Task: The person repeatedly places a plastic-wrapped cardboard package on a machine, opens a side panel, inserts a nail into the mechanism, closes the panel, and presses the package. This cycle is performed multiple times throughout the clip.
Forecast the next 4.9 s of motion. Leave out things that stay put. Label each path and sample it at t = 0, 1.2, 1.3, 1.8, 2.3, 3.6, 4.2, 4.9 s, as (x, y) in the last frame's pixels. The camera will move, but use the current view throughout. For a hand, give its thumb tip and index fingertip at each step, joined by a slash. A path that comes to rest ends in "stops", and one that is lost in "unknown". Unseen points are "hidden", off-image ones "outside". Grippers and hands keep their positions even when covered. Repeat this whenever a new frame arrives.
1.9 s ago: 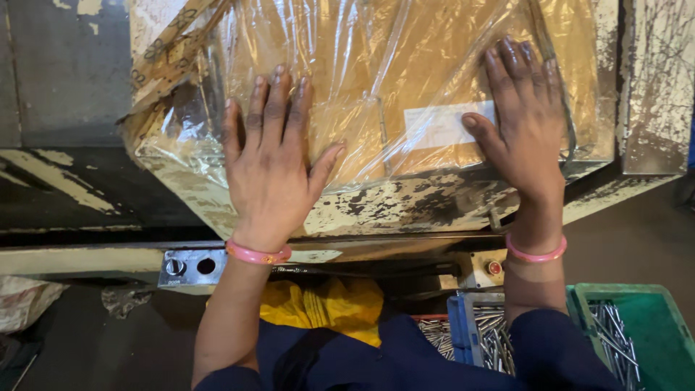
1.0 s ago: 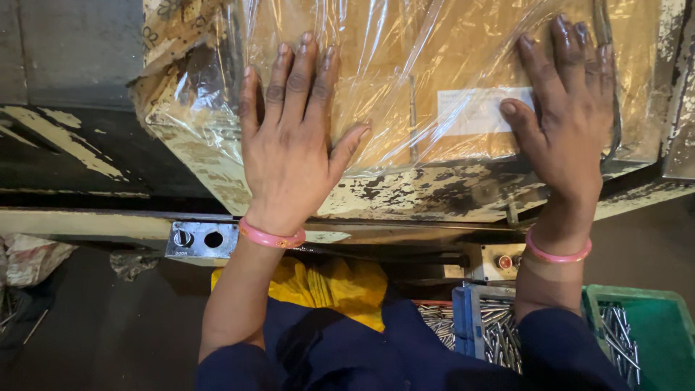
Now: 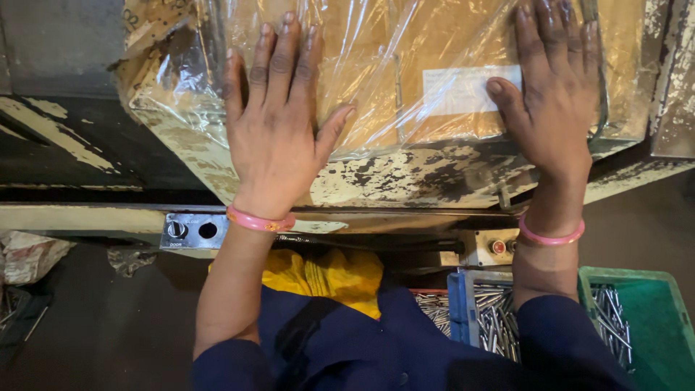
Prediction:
sliding machine door covered with plastic-wrapped cardboard: (396, 87) (396, 87) (396, 87) (396, 87) (396, 87) (254, 123) (172, 87) (157, 79)
thin steel pin: hidden hidden hidden hidden hidden (491, 203) (384, 94) (385, 13)
left hand: (351, 102)/(311, 32) (341, 95)/(298, 33) (336, 97)/(294, 43) (407, 186)/(407, 141) (508, 230)/(509, 191) (369, 185)/(370, 194) (274, 209)/(286, 216) (288, 235)/(299, 234)
right hand: (489, 77)/(523, 10) (500, 88)/(516, 44) (502, 93)/(515, 56) (491, 206)/(501, 182) (471, 323)/(470, 306) (500, 204)/(492, 199) (396, 87)/(386, 82) outside

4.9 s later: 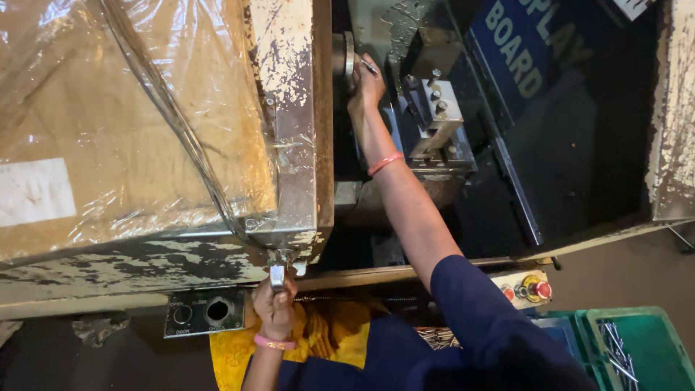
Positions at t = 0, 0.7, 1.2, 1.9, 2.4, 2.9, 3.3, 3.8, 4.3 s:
sliding machine door covered with plastic-wrapped cardboard: (141, 152) (136, 153) (127, 163) (127, 163) (127, 163) (127, 163) (127, 163) (107, 149) (108, 136)
thin steel pin: hidden (359, 103) (353, 108) (364, 103) (358, 104) (362, 105) (362, 122) (361, 145) (362, 170)
thin steel pin: (368, 67) (362, 68) hidden hidden hidden hidden hidden (347, 53) (347, 53)
left hand: (281, 293)/(290, 288) (266, 301)/(275, 290) (243, 302)/(242, 291) (172, 314)/(166, 316) (168, 308)/(182, 322) (181, 316)/(181, 306) (176, 299)/(160, 309) (257, 271)/(267, 245) (270, 251)/(253, 232)
right hand: (358, 34)/(366, 27) (376, 39)/(357, 45) (350, 41)/(350, 39) (345, 44)/(346, 48) (343, 47)/(343, 53) (337, 40)/(341, 55) (336, 34)/(343, 49) (368, 105)/(338, 114) (364, 165)/(338, 142)

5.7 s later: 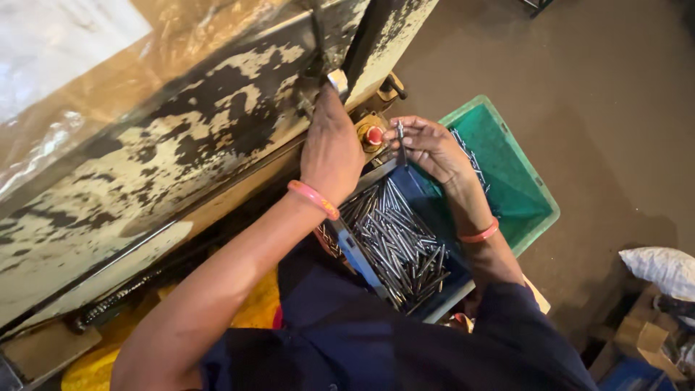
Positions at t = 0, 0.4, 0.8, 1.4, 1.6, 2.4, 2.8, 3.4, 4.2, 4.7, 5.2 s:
sliding machine door covered with plastic-wrapped cardboard: (174, 109) outside stops
thin steel pin: (402, 142) (412, 131) hidden hidden hidden hidden hidden hidden hidden hidden hidden
thin steel pin: hidden hidden hidden hidden hidden (355, 154) (359, 99) (295, 54) outside outside hidden
left hand: (350, 136)/(323, 85) (316, 161)/(296, 115) (229, 219)/(214, 189) (220, 232)/(209, 213) (188, 243)/(175, 224) (148, 268)/(135, 248) (66, 238)/outside outside outside outside outside
right hand: (406, 140)/(393, 123) (422, 138)/(416, 120) (406, 172)/(402, 168) (382, 203)/(381, 198) (401, 188)/(400, 187) (363, 159)/(354, 147) (345, 89)/(324, 73) outside outside outside outside

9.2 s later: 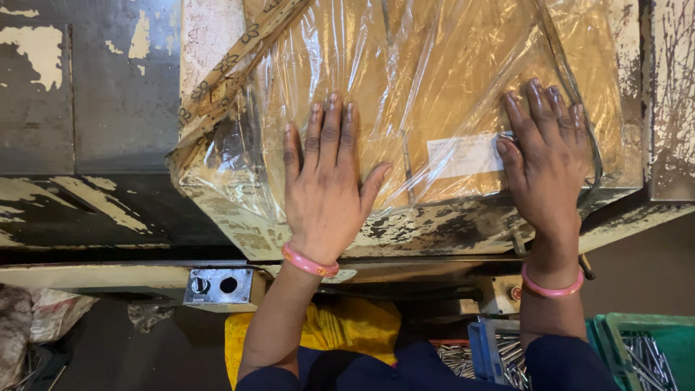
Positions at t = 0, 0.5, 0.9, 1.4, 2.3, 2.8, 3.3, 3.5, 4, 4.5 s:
sliding machine door covered with plastic-wrapped cardboard: (408, 137) (408, 137) (408, 137) (408, 137) (408, 137) (394, 172) (276, 161) (214, 157) (179, 152) (181, 159)
thin steel pin: hidden hidden hidden (504, 135) (617, 225) (610, 249) (560, 218) (499, 209) (386, 143) (386, 95)
left hand: (388, 165)/(346, 107) (387, 165)/(345, 107) (387, 164)/(344, 108) (384, 160)/(341, 104) (519, 263)/(520, 238) (577, 254)/(576, 237) (488, 227)/(483, 224) (402, 225)/(399, 222) (304, 243)/(300, 239) (309, 264)/(307, 260)
right hand: (500, 138)/(509, 95) (500, 139)/(506, 97) (498, 138)/(505, 96) (508, 141)/(506, 102) (599, 228)/(613, 213) (608, 251)/(606, 239) (591, 214)/(580, 213) (527, 204)/(517, 206) (401, 139)/(394, 135) (379, 70)/(379, 66)

